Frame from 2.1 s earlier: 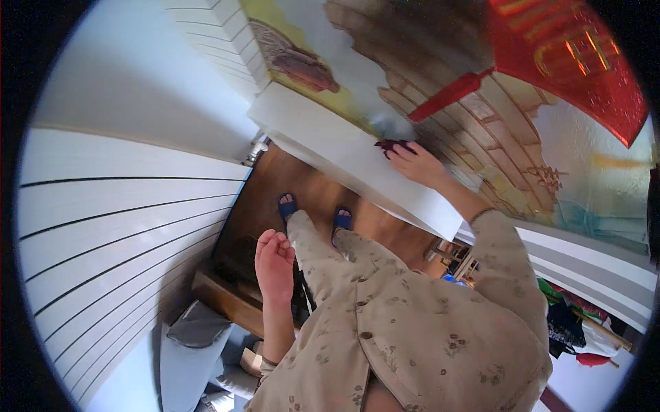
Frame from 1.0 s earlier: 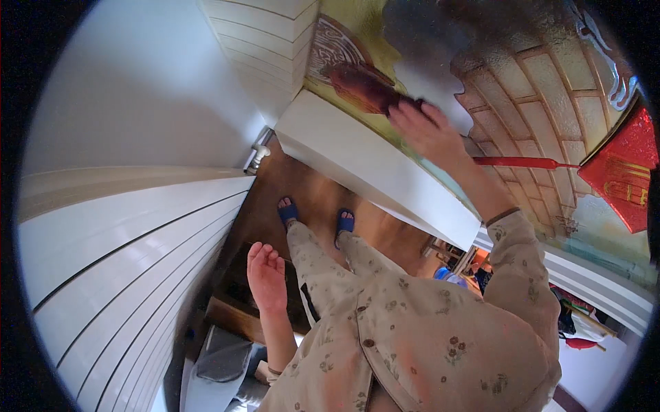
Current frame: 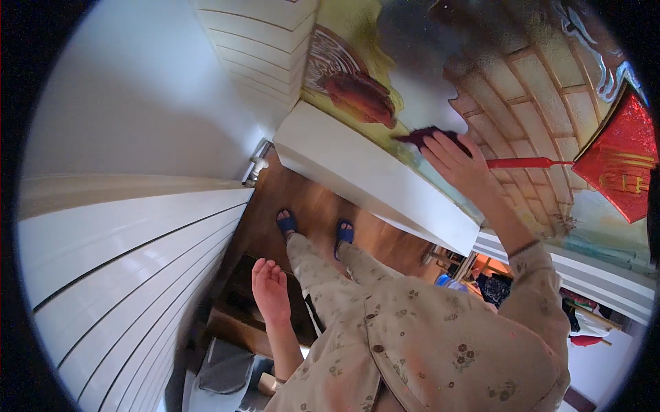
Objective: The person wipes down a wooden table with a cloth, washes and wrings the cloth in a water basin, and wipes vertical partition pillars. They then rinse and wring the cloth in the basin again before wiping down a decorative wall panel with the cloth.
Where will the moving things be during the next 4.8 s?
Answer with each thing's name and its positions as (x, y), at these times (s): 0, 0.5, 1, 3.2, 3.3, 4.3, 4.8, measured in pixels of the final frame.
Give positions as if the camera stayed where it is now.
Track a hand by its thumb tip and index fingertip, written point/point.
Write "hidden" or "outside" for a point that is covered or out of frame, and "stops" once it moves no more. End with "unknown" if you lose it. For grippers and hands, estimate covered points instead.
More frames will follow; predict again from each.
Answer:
dark purple cloth: (430, 139) (446, 157) (374, 95) (379, 129) (380, 129) (405, 216) (393, 193)
left hand: (262, 269)/(261, 260) (268, 272)/(268, 264) (269, 274)/(268, 267) (274, 261)/(273, 252) (273, 262)/(272, 253) (392, 214)/(371, 179) (381, 188)/(390, 186)
right hand: (436, 155)/(424, 145) (452, 175)/(440, 167) (382, 124)/(369, 117) (386, 139)/(383, 129) (385, 140)/(383, 130) (423, 198)/(403, 186) (428, 168)/(430, 166)

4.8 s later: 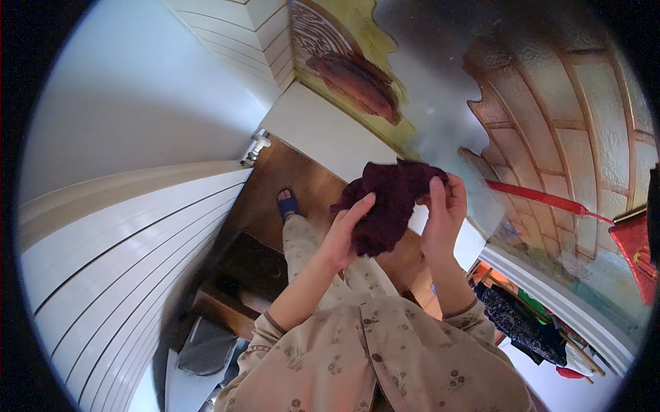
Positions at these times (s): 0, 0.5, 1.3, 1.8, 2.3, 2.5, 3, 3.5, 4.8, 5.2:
dark purple cloth: (387, 203) (379, 137) (386, 151) (307, 145) (285, 98) (302, 124) (303, 167) (288, 134) (299, 71) (290, 86)
left hand: (372, 196)/(386, 193) (375, 139)/(394, 139) (391, 149)/(408, 148) (339, 162)/(322, 149) (297, 99)/(284, 86) (288, 127)/(289, 113) (312, 172)/(276, 133) (300, 132)/(293, 116) (331, 88)/(336, 65) (312, 95)/(311, 75)
right hand: (433, 179)/(435, 176) (378, 144)/(390, 115) (388, 156)/(400, 124) (393, 193)/(393, 171) (386, 209)/(380, 194) (382, 172)/(380, 150) (345, 150)/(350, 143) (370, 146)/(376, 132) (348, 180)/(344, 175) (341, 194)/(338, 189)

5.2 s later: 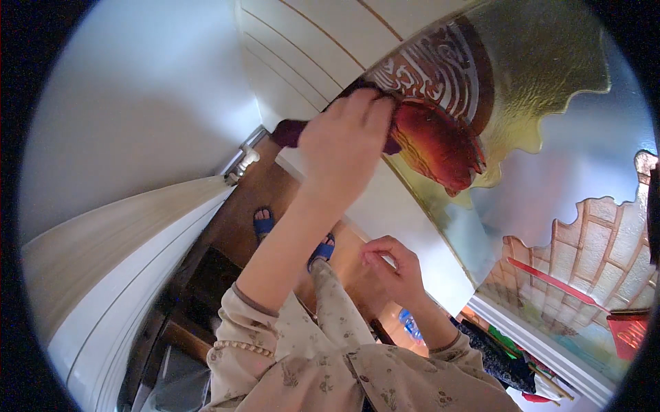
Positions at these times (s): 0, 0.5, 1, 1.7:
dark purple cloth: (340, 115) (372, 111) (378, 151) (401, 267)
left hand: (366, 135)/(375, 111) (392, 120)/(388, 95) (377, 143)/(366, 126) (411, 312)/(406, 256)
right hand: (370, 256)/(366, 250) (363, 261)/(359, 254) (346, 275)/(343, 267) (398, 284)/(409, 241)

